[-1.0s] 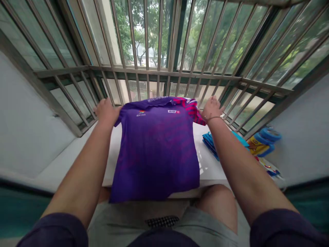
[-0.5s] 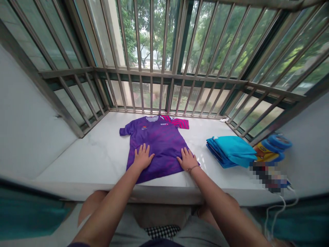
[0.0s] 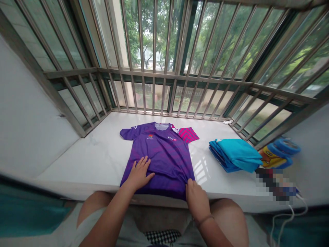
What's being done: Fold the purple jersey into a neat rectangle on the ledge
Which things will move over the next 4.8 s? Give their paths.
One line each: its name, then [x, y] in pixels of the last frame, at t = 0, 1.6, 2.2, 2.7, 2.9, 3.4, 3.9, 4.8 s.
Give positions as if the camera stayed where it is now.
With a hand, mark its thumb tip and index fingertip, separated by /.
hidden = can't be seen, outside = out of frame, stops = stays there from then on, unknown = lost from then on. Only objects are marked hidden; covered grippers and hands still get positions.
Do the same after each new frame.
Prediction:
left hand: [153, 172]/[151, 161] [125, 135]/[121, 136] [138, 145]/[138, 138] [133, 142]/[135, 142] [133, 143]/[134, 143] stops
right hand: [188, 185]/[189, 187] [165, 161]/[168, 152] unknown

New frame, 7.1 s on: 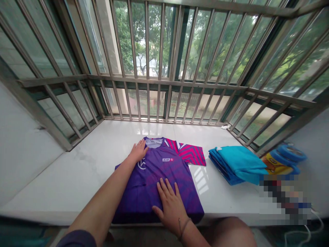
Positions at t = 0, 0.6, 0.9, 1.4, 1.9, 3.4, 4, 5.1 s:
left hand: [147, 147]/[146, 141] [148, 148]/[145, 141] [148, 148]/[145, 141] [148, 148]/[145, 141] [157, 142]/[153, 142] [167, 147]/[166, 142] [142, 183]/[143, 178] [147, 179]/[146, 166]
right hand: [153, 209]/[156, 183] [198, 152]/[200, 152] [194, 150]/[194, 150] [167, 190]/[168, 190] [178, 167]/[179, 168] [175, 172]/[174, 163] [158, 185]/[158, 178] [152, 186]/[156, 170]

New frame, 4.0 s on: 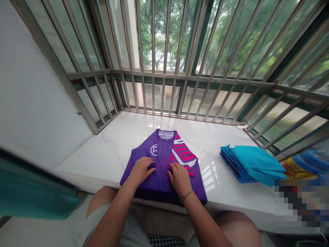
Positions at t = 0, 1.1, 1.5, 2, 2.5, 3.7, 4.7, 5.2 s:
purple jersey with a pink striped sleeve: [163, 166] [164, 167] [164, 167] [165, 169] [164, 167] [164, 176] [167, 174] [167, 172]
left hand: [154, 167]/[155, 164] [158, 165]/[158, 154] [159, 169]/[158, 157] [154, 134]/[154, 136] [157, 131]/[155, 132] [150, 164]/[152, 163] [156, 150]/[154, 143] [155, 145]/[155, 140]
right hand: [169, 172]/[169, 166] [163, 172]/[167, 159] [163, 178]/[167, 164] [175, 139]/[176, 140] [172, 130]/[173, 135] [171, 176]/[171, 171] [183, 155]/[189, 149] [183, 151]/[189, 145]

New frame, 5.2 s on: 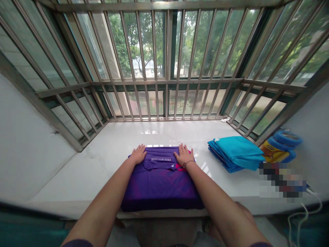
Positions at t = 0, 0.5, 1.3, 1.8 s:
purple jersey with a pink striped sleeve: [161, 177] [163, 177] [162, 182] [163, 184]
left hand: [146, 152]/[145, 146] [140, 148]/[140, 147] [130, 185]/[134, 183] [131, 191]/[135, 190]
right hand: [175, 152]/[179, 145] [180, 148]/[181, 146] [194, 182]/[191, 180] [195, 186]/[193, 185]

